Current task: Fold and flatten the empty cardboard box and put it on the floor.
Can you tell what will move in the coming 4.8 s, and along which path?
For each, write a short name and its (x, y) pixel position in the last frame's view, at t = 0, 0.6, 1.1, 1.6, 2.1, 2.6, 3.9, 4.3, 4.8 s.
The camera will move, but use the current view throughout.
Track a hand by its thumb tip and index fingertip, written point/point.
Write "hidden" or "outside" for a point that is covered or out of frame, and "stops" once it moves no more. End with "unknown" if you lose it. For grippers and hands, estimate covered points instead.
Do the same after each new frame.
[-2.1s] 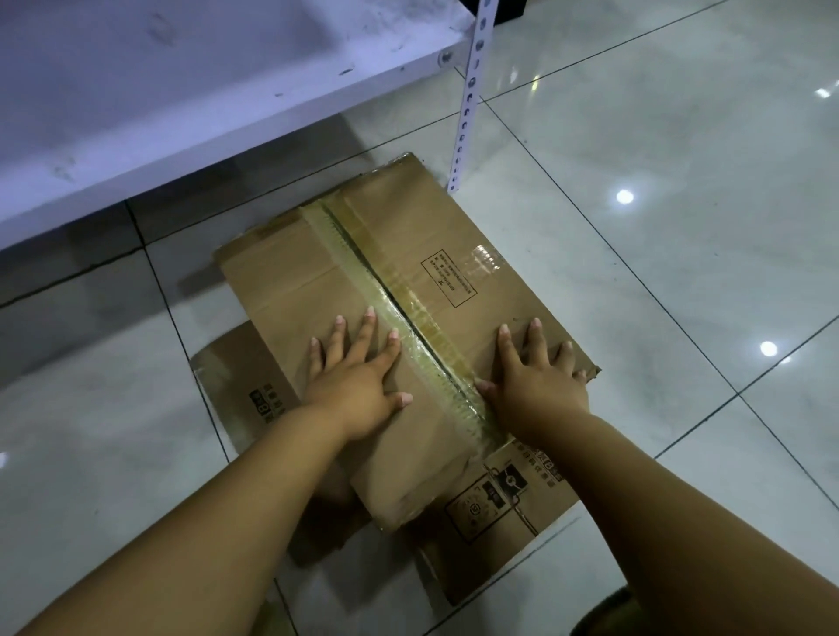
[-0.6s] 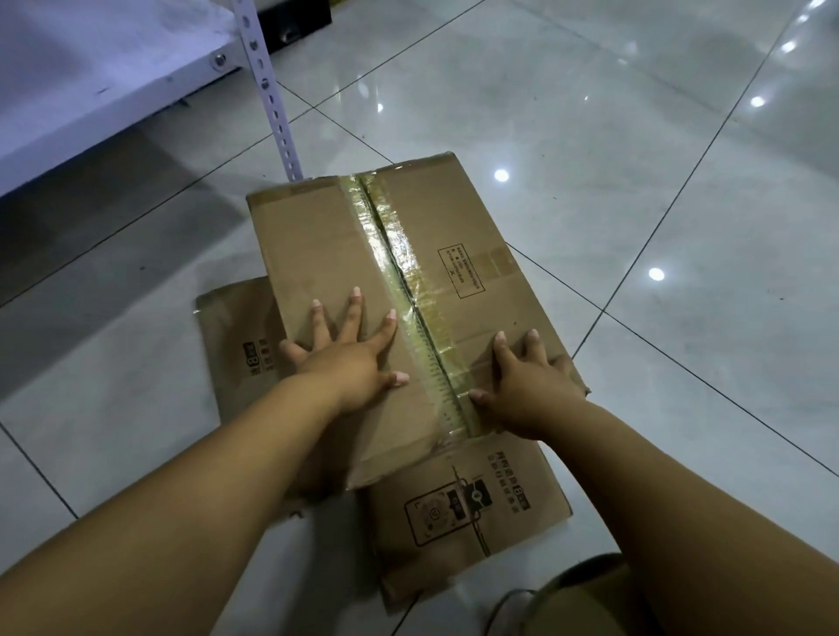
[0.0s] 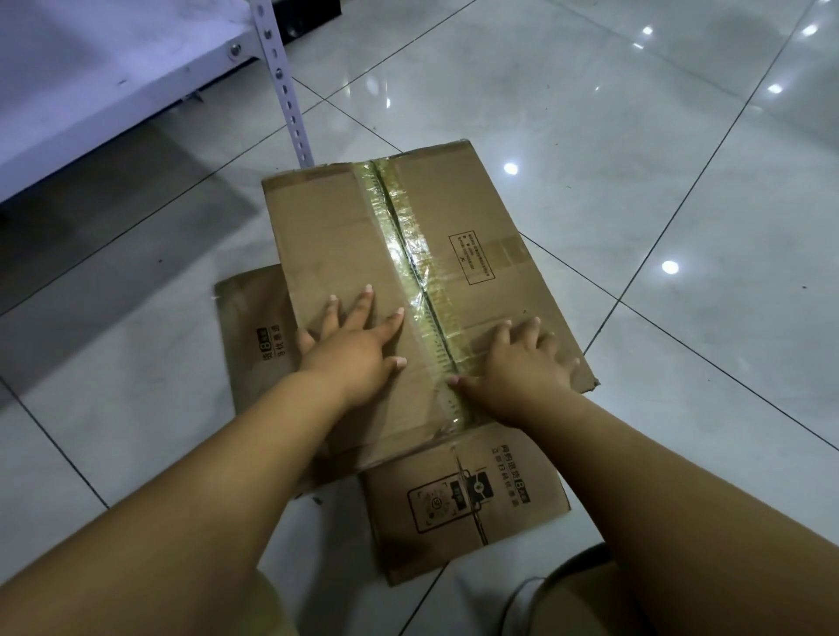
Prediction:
brown SF Express cardboard box: (417, 328) (428, 336) (435, 337) (425, 338) (445, 327) (460, 306) (441, 321) (444, 312) (449, 310)
left hand: (407, 357)/(405, 304) (429, 382)/(420, 319) (450, 406)/(444, 331) (442, 407)/(437, 334) (482, 365)/(467, 320) (504, 360)/(488, 325) (506, 397)/(485, 342) (521, 401)/(511, 352) (530, 386)/(516, 359)
right hand: (448, 374)/(507, 314) (485, 371)/(479, 319) (485, 379)/(481, 311) (531, 331)/(534, 253) (628, 325)/(619, 282) (608, 349)/(612, 312) (516, 390)/(507, 328) (541, 385)/(516, 329) (556, 366)/(521, 320)

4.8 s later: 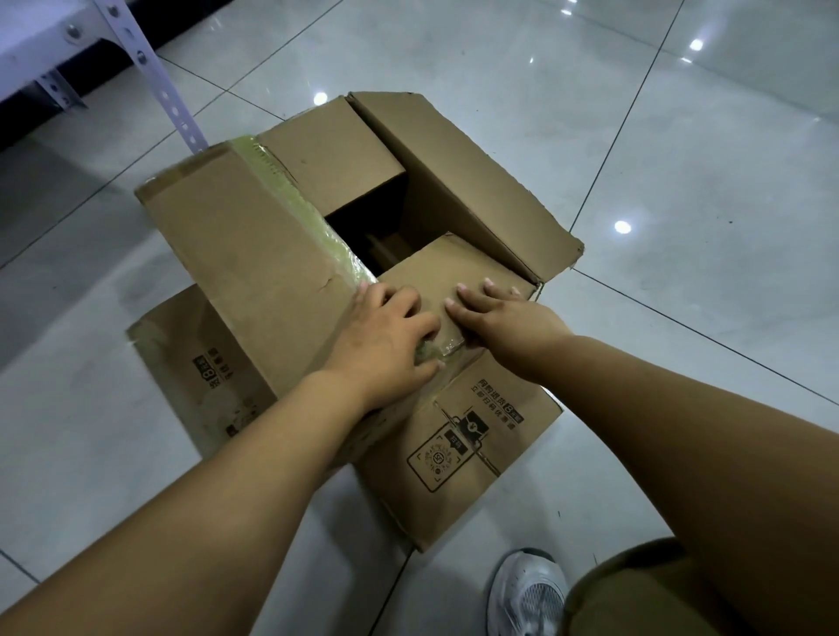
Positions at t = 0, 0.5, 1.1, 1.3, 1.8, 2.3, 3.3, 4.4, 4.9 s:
brown SF Express cardboard box: (361, 288) (366, 285) (349, 281) (321, 285) (302, 297) (325, 286) (276, 292) (331, 317) (331, 318)
left hand: (451, 355)/(436, 329) (447, 332)/(435, 329) (398, 290)/(377, 302) (306, 328)/(306, 316) (189, 409)/(221, 372) (252, 376)/(249, 327) (267, 350)/(279, 324) (327, 411)/(323, 393) (314, 412)/(343, 398)
right hand: (484, 331)/(442, 288) (488, 327)/(449, 285) (377, 332)/(368, 318) (313, 389)/(295, 367) (284, 420)/(281, 366) (273, 406)/(289, 363) (249, 306)/(294, 305) (410, 461)/(442, 441) (391, 425)/(450, 364)

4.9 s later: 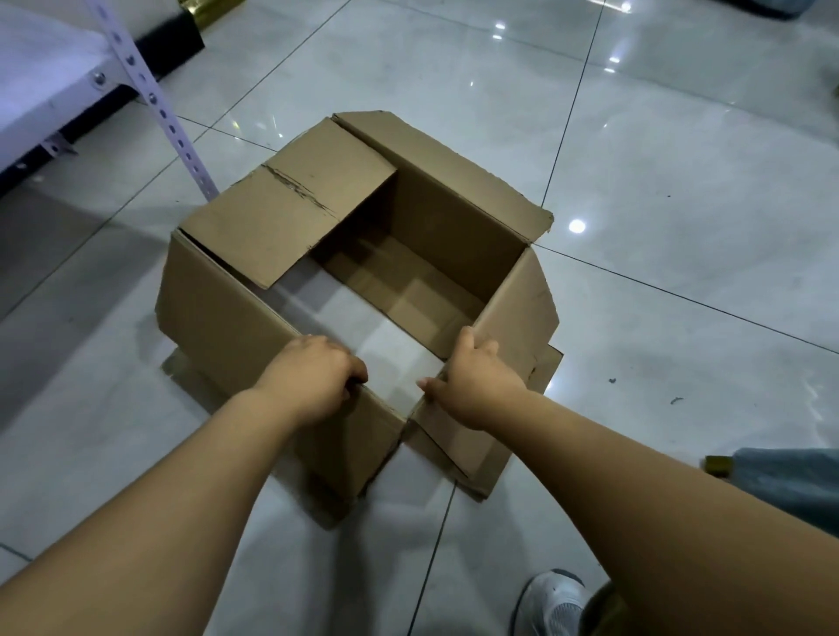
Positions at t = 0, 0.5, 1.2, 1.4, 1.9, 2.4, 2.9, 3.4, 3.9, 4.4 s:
brown SF Express cardboard box: (361, 295) (408, 332) (428, 339) (424, 341) (417, 329) (398, 319) (401, 325) (399, 318) (387, 325) (394, 320)
left hand: (357, 376)/(378, 364) (404, 411)/(429, 394) (386, 361)/(372, 317) (364, 356)/(362, 310) (256, 286)/(274, 221) (165, 306)/(116, 213) (219, 363)/(222, 285) (217, 343)/(228, 279) (336, 381)/(348, 342) (396, 405)/(416, 371)
right hand: (425, 377)/(464, 323) (546, 397)/(548, 332) (444, 354)/(459, 333) (420, 354)/(435, 335) (350, 370)/(362, 350) (311, 375)/(328, 357) (320, 394)/(335, 377) (311, 374)/(326, 363) (399, 335)/(412, 326) (517, 374)/(546, 334)

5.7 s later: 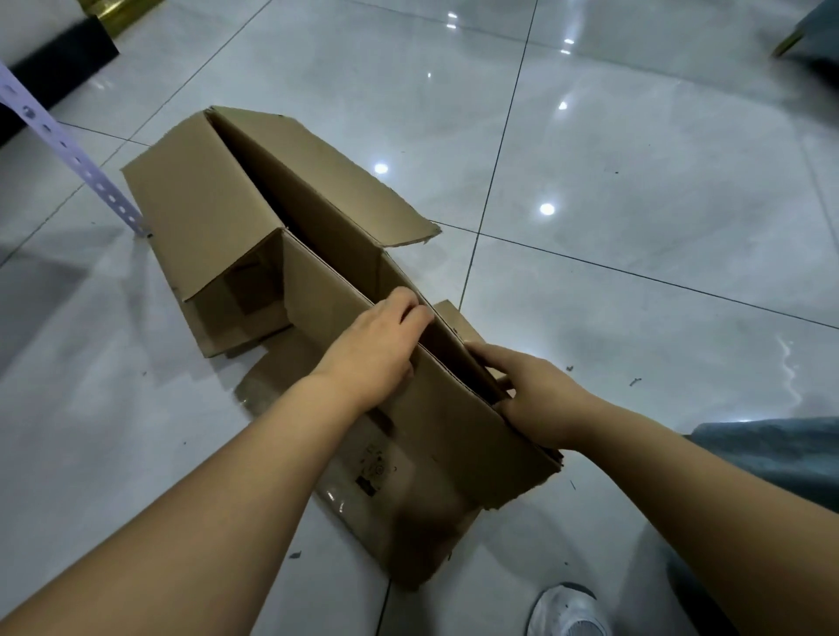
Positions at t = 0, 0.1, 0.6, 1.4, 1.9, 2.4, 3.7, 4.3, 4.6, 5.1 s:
brown SF Express cardboard box: (334, 315) (343, 313) (348, 314) (340, 205) hidden hidden hidden hidden hidden hidden
left hand: (406, 354)/(433, 307) (407, 352)/(445, 304) (420, 355)/(449, 319) (425, 252)/(427, 225) outside unknown
right hand: (485, 401)/(451, 340) (487, 404)/(452, 343) (487, 427)/(455, 352) (527, 285)/(520, 225) unknown

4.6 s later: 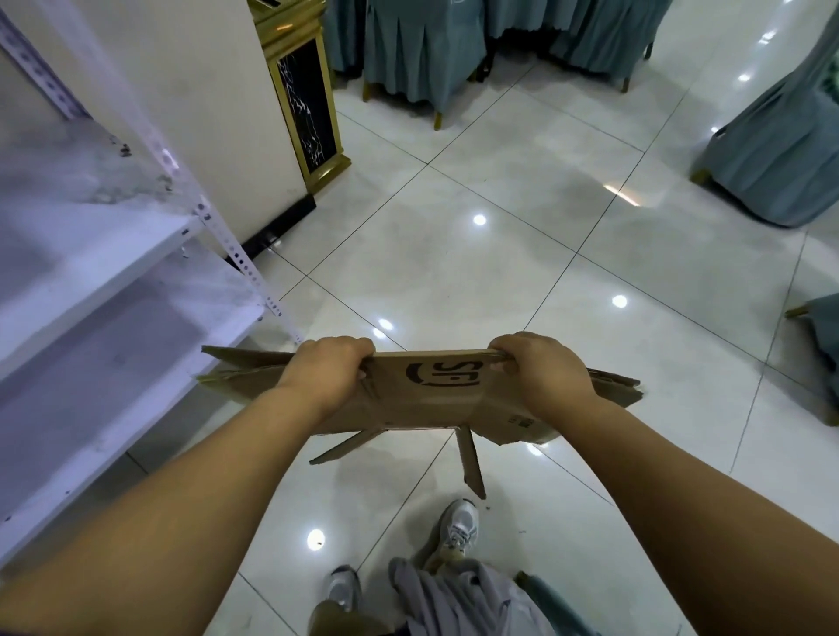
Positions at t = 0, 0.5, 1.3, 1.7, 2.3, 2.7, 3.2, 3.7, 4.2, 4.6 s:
brown SF Express cardboard box: (426, 391) (424, 352) (412, 274) (396, 254) (355, 231) (314, 190) (331, 261) (356, 276) (361, 283) (348, 278)
left hand: (358, 361)/(361, 363) (392, 281)/(395, 280) (371, 153)/(373, 155) (367, 115)/(377, 117) (292, 80)/(301, 83) (266, 64)/(270, 62) (336, 179)/(341, 172) (376, 229)/(379, 217) (382, 251)/(384, 227) (362, 257)/(364, 229)
right hand: (500, 357)/(489, 357) (524, 263)/(509, 264) (470, 121)/(463, 130) (454, 85)/(439, 93) (369, 53)/(353, 56) (331, 35)/(314, 31) (387, 146)/(380, 148) (427, 189)/(412, 192) (425, 205)/(404, 207) (406, 208)/(386, 210)

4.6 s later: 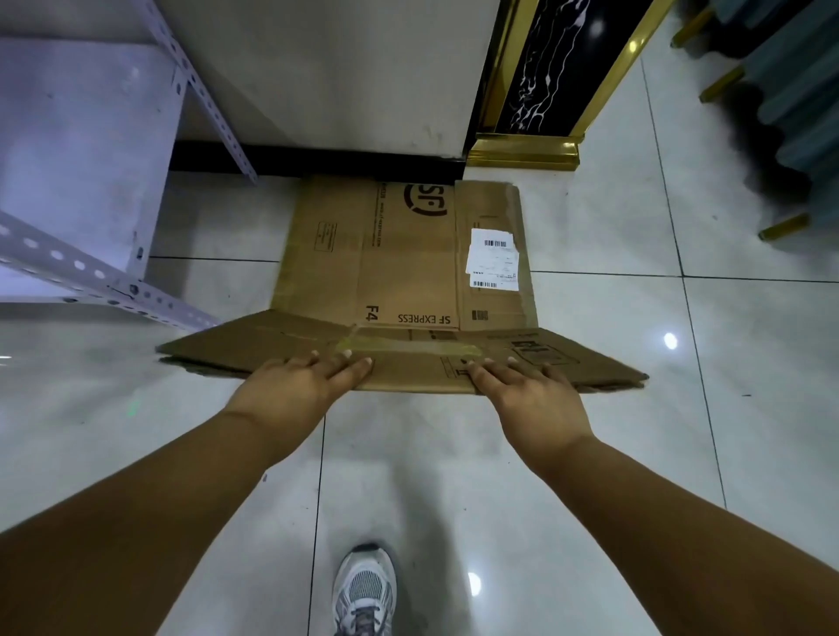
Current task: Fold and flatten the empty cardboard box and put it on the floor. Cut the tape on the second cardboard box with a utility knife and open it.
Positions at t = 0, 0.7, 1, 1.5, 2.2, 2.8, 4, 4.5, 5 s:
brown SF Express cardboard box: (406, 308) (390, 336) (411, 321) (411, 321) (411, 321) (411, 321) (411, 321) (411, 321) hidden
left hand: (299, 395)/(374, 340) (293, 460)/(344, 420) (286, 489)/(325, 445) outside/(262, 632) unknown
right hand: (507, 387)/(467, 343) (482, 462)/(456, 427) (460, 474)/(454, 452) outside/(418, 635) unknown

